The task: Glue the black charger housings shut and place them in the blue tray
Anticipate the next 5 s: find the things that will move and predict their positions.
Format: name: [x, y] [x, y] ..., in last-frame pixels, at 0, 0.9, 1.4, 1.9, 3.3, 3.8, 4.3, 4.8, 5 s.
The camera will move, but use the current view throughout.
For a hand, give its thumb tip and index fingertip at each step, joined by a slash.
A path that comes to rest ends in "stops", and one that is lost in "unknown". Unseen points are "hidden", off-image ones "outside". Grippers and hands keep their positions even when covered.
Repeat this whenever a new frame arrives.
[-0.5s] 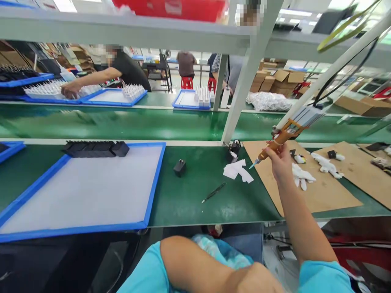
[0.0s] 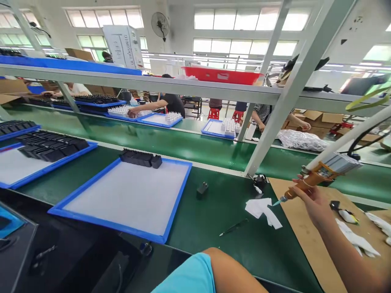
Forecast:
gold glue dispenser gun: [315, 179] [328, 196] [327, 193] [316, 186] [292, 169] [285, 168] [285, 170] [299, 177] [303, 180]
black charger housing: [202, 190] [201, 191] [203, 202] [206, 206] [216, 213] [219, 211] [222, 211] [212, 210] [214, 209]
right hand: [291, 188]/[296, 181] [295, 198]/[303, 188] [291, 200]/[291, 190] [281, 195]/[281, 184] [270, 183]/[255, 178] [266, 182]/[251, 174] [267, 184]/[251, 175] [287, 192]/[269, 178] [292, 195]/[276, 180]

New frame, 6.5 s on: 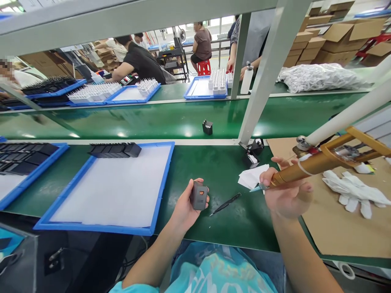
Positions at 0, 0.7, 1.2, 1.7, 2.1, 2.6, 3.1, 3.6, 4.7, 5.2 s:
gold glue dispenser gun: [327, 158] [323, 158] [321, 160] [328, 159] [328, 156] [321, 162] [316, 167] [313, 160] [298, 154] [288, 154]
black charger housing: [199, 196] [187, 196] [138, 148] stops
black charger housing: [207, 127] [207, 127] [207, 127] [207, 127] [166, 123] [190, 204] [189, 210] [190, 205] [198, 207] [205, 202]
left hand: [194, 179]/[201, 181] [179, 184]/[187, 179] [145, 146]/[141, 142] [148, 141]/[142, 130] [180, 128]/[170, 119] [197, 213]/[204, 188] [203, 214]/[197, 187] [187, 199]/[189, 192] [204, 209]/[201, 196] [210, 207]/[208, 192]
right hand: [310, 181]/[290, 162] [307, 182]/[290, 162] [303, 180]/[288, 162] [304, 183]/[284, 162] [306, 182]/[285, 163] [298, 186]/[279, 167] [283, 185]/[275, 170] [269, 184]/[261, 173] [246, 186]/[238, 169] [242, 191]/[231, 167]

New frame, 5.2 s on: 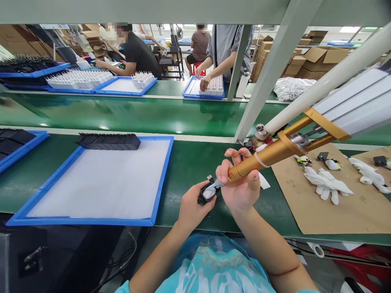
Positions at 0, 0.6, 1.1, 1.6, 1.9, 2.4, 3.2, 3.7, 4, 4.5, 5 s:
gold glue dispenser gun: [293, 139] [294, 141] [297, 141] [301, 142] [303, 143] [306, 144] [303, 141] [305, 141] [303, 140] [300, 142] [302, 140]
black charger housing: [208, 191] [209, 188] [201, 189] [204, 187] [205, 189] [208, 190] [205, 187] [202, 191] [196, 192] [173, 181] [139, 141]
left hand: [212, 196]/[210, 182] [214, 194]/[210, 181] [203, 194]/[203, 181] [206, 186]/[210, 179] [208, 187]/[209, 183] [210, 191]/[211, 185] [201, 173]/[205, 173] [196, 177]/[200, 177] [189, 181]/[193, 179] [175, 173]/[175, 168] [145, 137]/[142, 131]
right hand: [255, 170]/[241, 154] [265, 171]/[243, 156] [275, 165]/[250, 152] [278, 164]/[258, 152] [281, 164]/[261, 151] [284, 164]/[264, 151] [282, 164]/[270, 150] [282, 162]/[269, 149] stops

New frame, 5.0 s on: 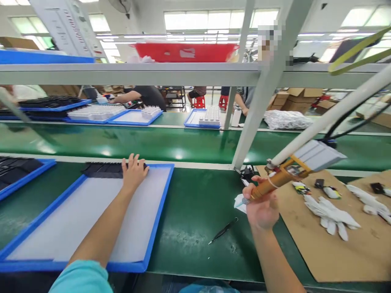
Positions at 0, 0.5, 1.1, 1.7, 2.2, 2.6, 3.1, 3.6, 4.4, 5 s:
gold glue dispenser gun: [288, 173] [293, 176] [297, 180] [279, 175] [274, 171] [271, 171] [272, 172] [270, 175] [276, 174] [283, 175]
black charger housing: [245, 181] [245, 181] [211, 197] [198, 223] [199, 219] [199, 219] [200, 219] [208, 219] [200, 216] [202, 215]
left hand: [149, 165]/[147, 159] [242, 189]/[232, 164] [211, 210]/[217, 182] [197, 236]/[203, 204] [203, 224]/[200, 209] [205, 223]/[202, 209] [204, 224]/[203, 209] [212, 224]/[211, 208] [203, 222]/[202, 205] [207, 215]/[208, 204]
right hand: [276, 193]/[264, 182] [288, 194]/[269, 183] [288, 200]/[271, 187] [251, 195]/[249, 183] [249, 195]/[243, 183] [247, 194]/[235, 182] [251, 197]/[238, 183] [244, 201]/[231, 184] [261, 196]/[241, 183] [268, 198]/[251, 185]

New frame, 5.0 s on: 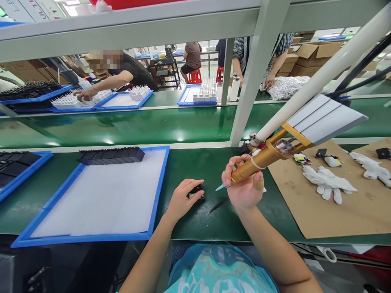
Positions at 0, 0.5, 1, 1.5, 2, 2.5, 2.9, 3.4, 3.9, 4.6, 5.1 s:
gold glue dispenser gun: [278, 146] [279, 147] [278, 147] [278, 147] [278, 145] [281, 144] [282, 143] [282, 143] [278, 149] [277, 146] [269, 147]
black charger housing: [197, 192] [198, 194] [200, 195] [200, 196] [194, 194] [194, 197] [192, 199] [198, 192] [170, 196] [145, 153] [145, 155]
black charger housing: [244, 149] [244, 149] [244, 149] [244, 149] [244, 149] [244, 149] [244, 149] [244, 149] [244, 149] [244, 149] [226, 159]
left hand: [202, 191]/[204, 182] [198, 192]/[205, 180] [201, 197]/[207, 184] [206, 197]/[209, 189] [195, 185]/[196, 182] [188, 179]/[197, 181] [185, 182]/[194, 182] [192, 180]/[197, 180] [165, 194]/[164, 182] [158, 150]/[155, 141] unknown
right hand: [260, 171]/[243, 160] [260, 171]/[244, 160] [261, 170]/[245, 159] [261, 169]/[245, 159] [263, 168]/[251, 155] [264, 167]/[253, 157] [263, 166]/[252, 157] [263, 166]/[253, 157] [263, 166]/[253, 158] [260, 172]/[248, 160] [259, 175]/[248, 162]

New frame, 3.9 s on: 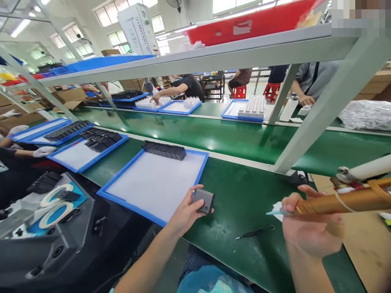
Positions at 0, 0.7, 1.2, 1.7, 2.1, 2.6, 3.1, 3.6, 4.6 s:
gold glue dispenser gun: [373, 198] [371, 193] [354, 191] [347, 192] [373, 193] [387, 196] outside outside [386, 194]
black charger housing: [203, 201] [188, 153] stops
black charger housing: [299, 179] [299, 179] [272, 184] [246, 189] [227, 192] [232, 206] [231, 211] [232, 211] [231, 206]
left hand: [203, 198]/[202, 186] [200, 154]/[199, 146] unknown
right hand: [341, 211]/[322, 196] [335, 217]/[314, 196] [334, 221]/[314, 199] [335, 220]/[311, 200] [333, 217]/[315, 198] stops

